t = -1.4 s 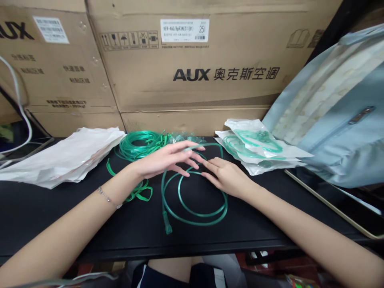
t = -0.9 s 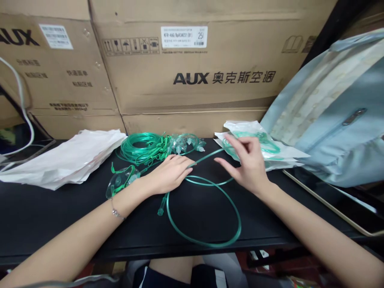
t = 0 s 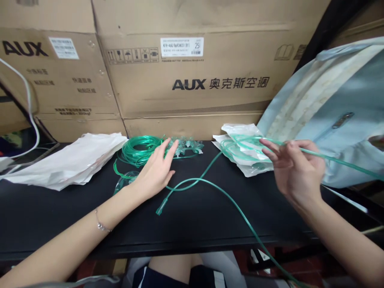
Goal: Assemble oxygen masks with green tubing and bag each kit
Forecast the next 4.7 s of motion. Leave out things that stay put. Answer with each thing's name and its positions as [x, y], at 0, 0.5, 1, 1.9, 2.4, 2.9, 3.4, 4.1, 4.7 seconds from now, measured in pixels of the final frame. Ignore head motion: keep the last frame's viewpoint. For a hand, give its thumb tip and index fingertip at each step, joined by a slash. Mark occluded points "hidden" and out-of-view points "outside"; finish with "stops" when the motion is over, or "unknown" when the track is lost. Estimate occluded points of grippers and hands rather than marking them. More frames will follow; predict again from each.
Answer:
green oxygen tubing: [216, 182] [210, 206] [223, 186] [172, 189] [182, 181] [183, 183] [190, 183] [190, 188] [185, 189]
left hand: [171, 166]/[181, 145] [176, 184]/[184, 180] [178, 177]/[181, 172] [147, 158]/[168, 161] [159, 139]/[164, 138] [181, 165]/[180, 162] [185, 186]/[188, 177] [160, 195]/[162, 203] [154, 174]/[160, 174]
right hand: [281, 141]/[290, 145] [213, 179]/[213, 187] [238, 111]/[240, 119] [289, 89]/[286, 93] [272, 152]/[268, 154] [214, 212]/[203, 209] [199, 213]/[191, 203] [216, 188]/[208, 199] [202, 197]/[196, 170]

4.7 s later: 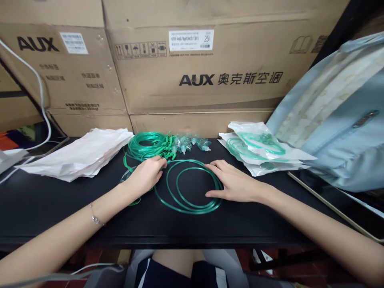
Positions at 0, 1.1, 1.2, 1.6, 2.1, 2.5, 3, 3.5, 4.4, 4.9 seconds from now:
green oxygen tubing: [191, 186] [202, 194] [198, 198] [192, 200] [185, 197] [184, 193] [185, 185] [188, 186] [193, 184] [192, 175]
clear oxygen mask with green strap: [128, 179] [128, 179] [128, 179] [128, 179] [128, 179] [128, 179] [143, 181] [154, 174] [175, 168] [178, 169]
left hand: [160, 170]/[166, 170] [182, 166]/[182, 165] [184, 171]/[183, 168] [182, 171]/[188, 170] [174, 172]/[178, 169] [184, 167]/[186, 159] [167, 169]/[167, 168] [147, 189]/[167, 162] [173, 173]/[180, 153] [179, 178]/[182, 146]
right hand: [207, 195]/[201, 168] [191, 171]/[185, 166] [192, 171]/[187, 166] [194, 175]/[190, 170] [197, 174]/[192, 169] [196, 172]/[196, 172] [203, 171]/[192, 164] [196, 167]/[191, 158] [210, 207]/[194, 190] [188, 198]/[192, 187]

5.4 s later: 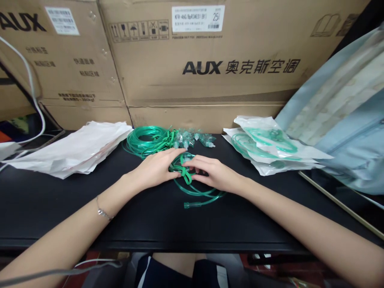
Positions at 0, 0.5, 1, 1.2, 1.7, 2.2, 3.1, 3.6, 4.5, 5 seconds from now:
green oxygen tubing: [199, 182] [199, 185] [200, 186] [200, 186] [204, 185] [208, 183] [208, 183] [208, 183] [187, 192] [191, 198]
clear oxygen mask with green strap: [185, 166] [186, 167] [183, 164] [182, 164] [187, 162] [187, 163] [187, 163] [187, 163] [181, 156] [188, 160]
white and clear packaging pouch: [77, 145] [77, 145] [77, 145] [77, 145] [77, 145] [74, 145] [185, 134] [217, 112] [219, 137] [215, 134]
left hand: [180, 173]/[186, 150] [180, 172]/[188, 151] [185, 173]/[187, 155] [185, 173]/[187, 156] [179, 155]/[179, 142] [113, 134]/[110, 141] [175, 150]/[173, 159] [176, 142]/[166, 135] [171, 169]/[174, 157] [178, 168]/[185, 156]
right hand: [192, 178]/[182, 168] [188, 187]/[183, 177] [188, 163]/[188, 164] [189, 167]/[185, 166] [201, 156]/[196, 153] [207, 152]/[201, 150] [222, 151]/[208, 144] [230, 140]/[219, 138] [218, 141]/[212, 138] [220, 142]/[212, 137]

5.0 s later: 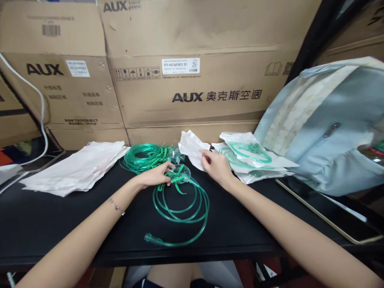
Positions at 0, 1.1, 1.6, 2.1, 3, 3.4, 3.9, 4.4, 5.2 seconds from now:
green oxygen tubing: [181, 208] [184, 205] [186, 207] [188, 209] [188, 199] [190, 186] [184, 184] [187, 178] [183, 174]
clear oxygen mask with green strap: [178, 174] [181, 170] [180, 175] [179, 180] [180, 175] [182, 169] [173, 167] stops
white and clear packaging pouch: [197, 150] [195, 153] [196, 153] [190, 161] [179, 153] [180, 150] [177, 157] [181, 158] [179, 161]
left hand: [170, 182]/[177, 170] [180, 172]/[179, 159] unknown
right hand: [205, 156]/[199, 152] [195, 157]/[193, 153] [186, 167]/[181, 166] [206, 189]/[214, 187] [198, 176]/[200, 170] [199, 161]/[199, 163] [194, 173]/[190, 165] [198, 167]/[192, 162] [195, 172]/[191, 165]

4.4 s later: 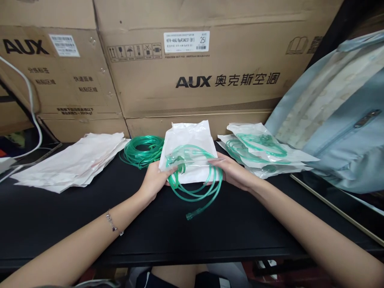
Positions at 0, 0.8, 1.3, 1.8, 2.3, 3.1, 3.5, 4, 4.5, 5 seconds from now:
green oxygen tubing: [194, 174] [191, 170] [192, 164] [189, 161] [187, 156] [216, 212] [181, 210] [194, 196] [196, 199] [198, 206]
clear oxygen mask with green strap: [182, 161] [180, 159] [185, 157] [182, 154] [182, 152] [244, 197] [202, 189] [201, 175] [202, 178] [205, 182]
white and clear packaging pouch: [190, 152] [189, 156] [191, 154] [188, 156] [190, 155] [216, 214] [177, 212] [192, 206] [193, 210] [194, 211]
left hand: [180, 166]/[176, 165] [181, 168]/[175, 164] [188, 172]/[183, 162] [182, 164]/[175, 160] [188, 169]/[175, 161] [174, 132]/[172, 126] [189, 164]/[190, 163] [184, 155]/[181, 152] [185, 155]/[183, 155] [186, 155]/[182, 149]
right hand: [206, 161]/[199, 155] [203, 167]/[198, 159] [207, 157]/[203, 159] [209, 175]/[199, 163] [203, 162]/[200, 161] [228, 161]/[214, 150] [190, 157]/[181, 151] [202, 151]/[203, 151] [203, 154]/[203, 154] [208, 145]/[208, 151]

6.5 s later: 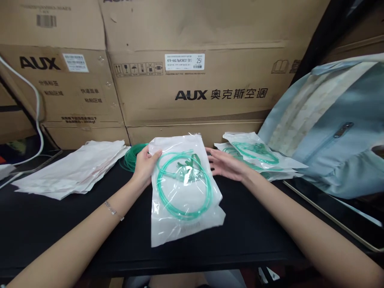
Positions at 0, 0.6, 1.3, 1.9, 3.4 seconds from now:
green oxygen tubing: [184, 186] [177, 174] [264, 148] stops
clear oxygen mask with green strap: [189, 170] [180, 160] [265, 144] stops
white and clear packaging pouch: [184, 190] [176, 177] [262, 149] stops
left hand: [167, 151]/[163, 148] [156, 144]/[153, 143] [175, 157]/[175, 156] [182, 195]/[185, 177] [183, 195]/[185, 176]
right hand: [206, 157]/[198, 151] [193, 167]/[190, 159] [274, 146]/[280, 137] [186, 197]/[183, 177] [187, 199]/[182, 178]

